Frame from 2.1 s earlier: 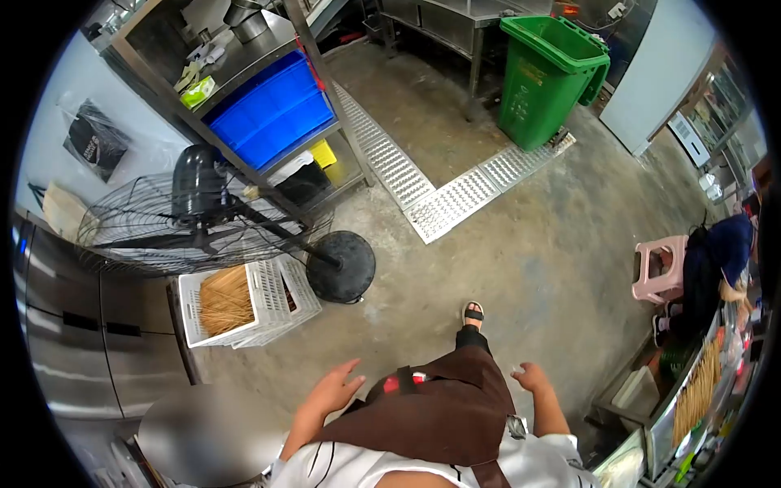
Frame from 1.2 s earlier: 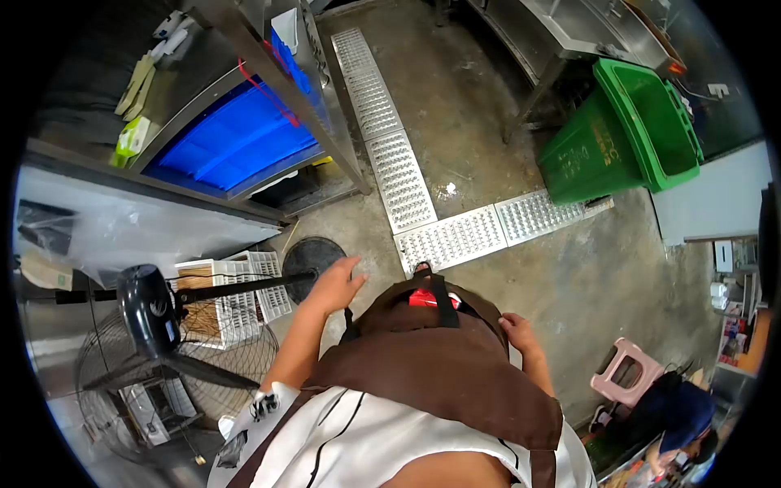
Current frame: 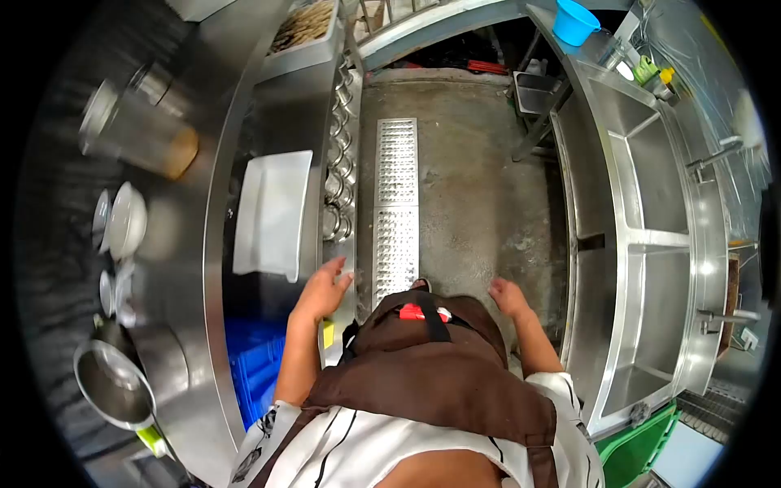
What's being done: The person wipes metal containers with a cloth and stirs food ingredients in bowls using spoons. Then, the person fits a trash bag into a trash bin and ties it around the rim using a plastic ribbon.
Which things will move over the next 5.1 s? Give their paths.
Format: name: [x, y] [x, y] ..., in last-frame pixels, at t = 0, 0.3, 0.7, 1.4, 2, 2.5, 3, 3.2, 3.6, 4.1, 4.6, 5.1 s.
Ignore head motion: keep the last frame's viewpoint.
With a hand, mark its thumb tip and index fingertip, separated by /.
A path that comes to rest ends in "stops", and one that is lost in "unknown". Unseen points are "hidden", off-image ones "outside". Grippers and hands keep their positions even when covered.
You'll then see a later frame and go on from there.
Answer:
black plastic trash bag: [437, 56] [437, 56] [437, 56] [437, 56] [437, 56] [437, 56] [445, 53] [442, 53] [445, 53] [440, 53] [435, 41] [414, 52]
left hand: [352, 278]/[342, 261] [389, 142]/[382, 136] [391, 72]/[383, 71] [415, 30]/[411, 33] [432, 60]/[432, 61] [418, 58]/[417, 58] [414, 65]/[410, 68] [414, 64]/[411, 67] [419, 66]/[415, 68] [414, 68]/[410, 70] [425, 64]/[422, 63] [395, 49]/[391, 51]
right hand: [493, 289]/[497, 283] [525, 300]/[528, 301] [512, 103]/[515, 107] [477, 57]/[480, 58] [466, 62]/[468, 58] [459, 65]/[459, 65] [445, 63]/[445, 60] [443, 56]/[443, 53] [456, 48]/[458, 46] [452, 59]/[454, 58] [464, 54]/[464, 53] [436, 58]/[427, 58]

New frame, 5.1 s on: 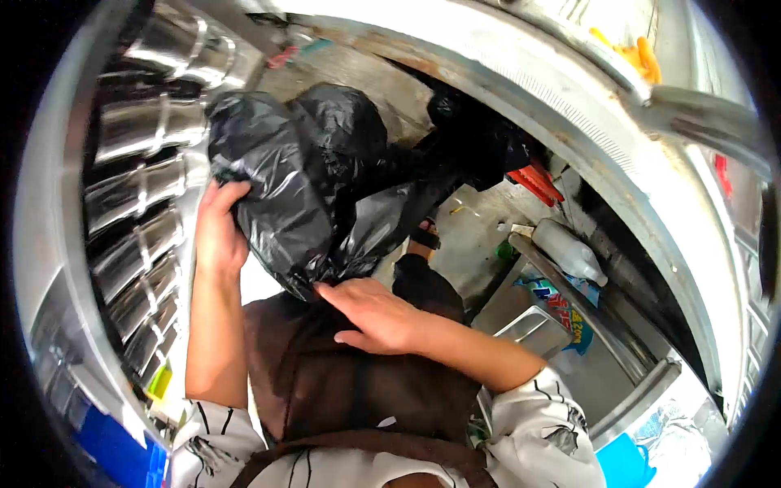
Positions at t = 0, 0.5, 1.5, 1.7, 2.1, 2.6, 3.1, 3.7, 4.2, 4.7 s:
black plastic trash bag: [336, 183] [136, 441] hidden hidden outside outside outside outside outside outside
right hand: [344, 335]/[328, 297] [360, 305]/[381, 288] outside outside outside outside outside outside outside unknown

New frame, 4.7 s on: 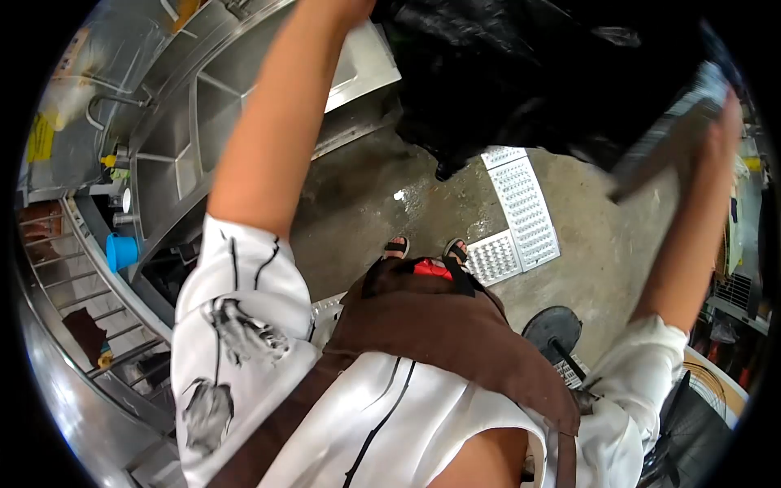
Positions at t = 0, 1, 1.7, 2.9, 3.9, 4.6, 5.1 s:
black plastic trash bag: [564, 157] [715, 222] [671, 137] [673, 73] hidden [642, 118] hidden

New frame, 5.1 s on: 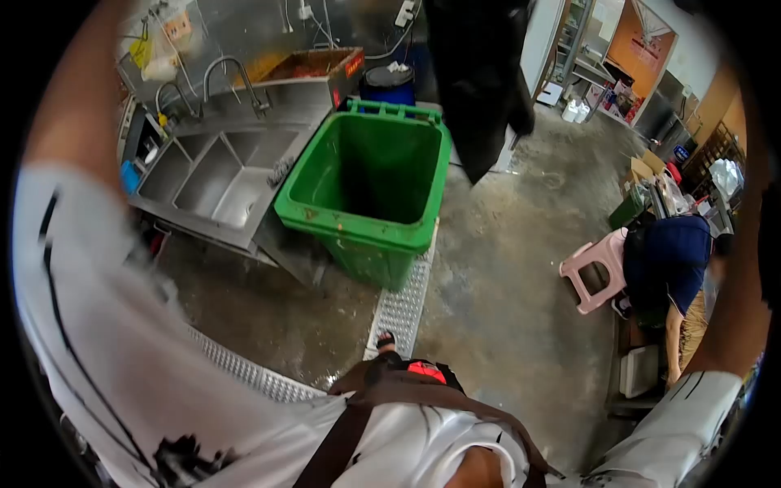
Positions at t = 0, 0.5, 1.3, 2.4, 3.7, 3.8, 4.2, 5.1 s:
black plastic trash bag: [478, 73] [480, 27] [318, 128] [393, 203] [365, 183] [360, 188] [359, 213] [366, 203]
left hand: [344, 126]/[343, 118] [239, 214]/[239, 210] [262, 197]/[261, 188] [252, 213]/[255, 214] [241, 162]/[232, 170] [238, 174]/[228, 181] [254, 251]/[248, 258] [265, 254]/[266, 261]
right hand: [670, 37]/[662, 29] [462, 92]/[464, 88] [439, 96]/[438, 94] [499, 116]/[496, 118] [394, 76]/[405, 79] [380, 84]/[391, 84] [379, 124]/[384, 125] [387, 105]/[386, 110]

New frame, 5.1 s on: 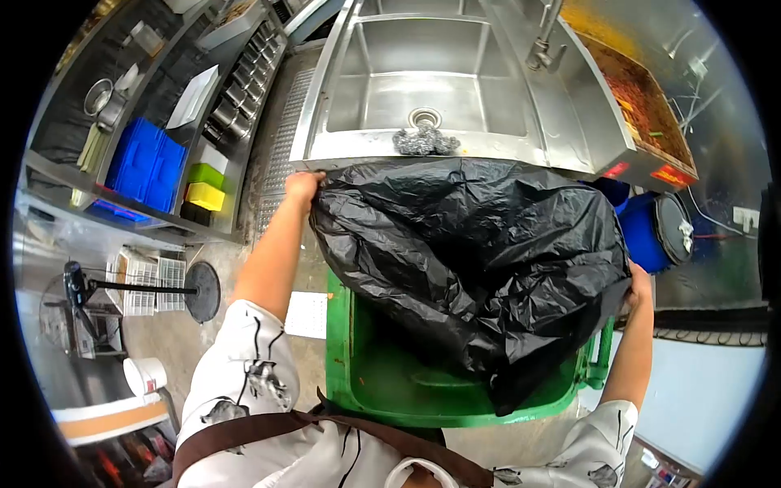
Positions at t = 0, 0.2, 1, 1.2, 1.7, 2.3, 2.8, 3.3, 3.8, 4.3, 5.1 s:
black plastic trash bag: [470, 268] [470, 268] [471, 258] [473, 268] [463, 306] [458, 297] [432, 275] [466, 291] [464, 283] [464, 283] hidden
left hand: [321, 173]/[318, 177] [324, 213]/[319, 216] [336, 299]/[355, 263] [318, 309]/[329, 308] [315, 395]/[315, 392] [343, 393]/[343, 378] [292, 354]/[301, 348] [333, 342]/[353, 338] [362, 335]/[370, 336] [559, 375]/[552, 372] [609, 460]/[605, 458]
right hand: [626, 257]/[619, 257] [617, 257]/[613, 258] [583, 338]/[574, 311] [592, 370]/[589, 356] [558, 414]/[561, 408] [552, 392]/[555, 391] [573, 397]/[581, 386] [596, 370]/[597, 362] [575, 401]/[580, 393] outside outside

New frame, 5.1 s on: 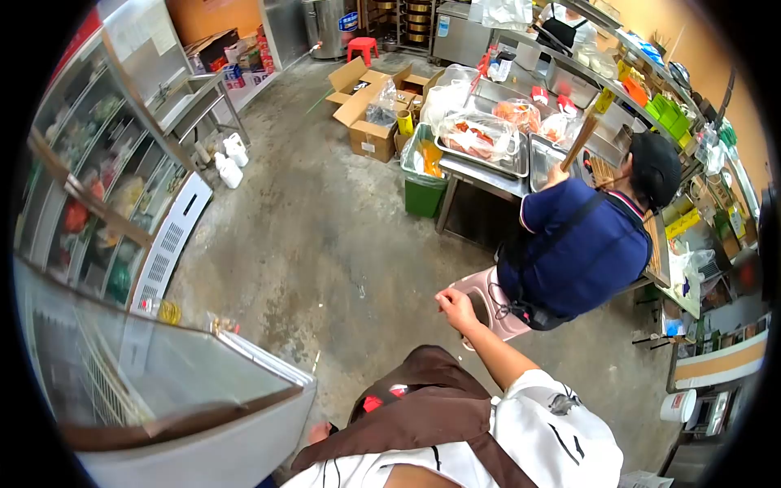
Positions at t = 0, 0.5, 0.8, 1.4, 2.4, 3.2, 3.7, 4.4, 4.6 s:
pink plastic ribbon: [483, 66] [483, 66] [483, 66] [482, 59] [505, 76] [383, 60] [277, 95] [336, 196] [348, 231]
left hand: [322, 415]/[326, 417] [299, 315]/[302, 318] [272, 251]/[273, 255] [273, 150]/[273, 153] [309, 99]/[309, 103] [315, 80]/[319, 84] [254, 87]/[251, 88] [354, 176]/[345, 176] [350, 211]/[340, 211]
right hand: [438, 296]/[438, 300] [408, 172]/[410, 182] [392, 95]/[391, 98] [467, 52]/[469, 49] [487, 58]/[492, 56] [355, 38]/[353, 42] [273, 64]/[274, 68] [262, 174]/[261, 186] [301, 194]/[293, 216]

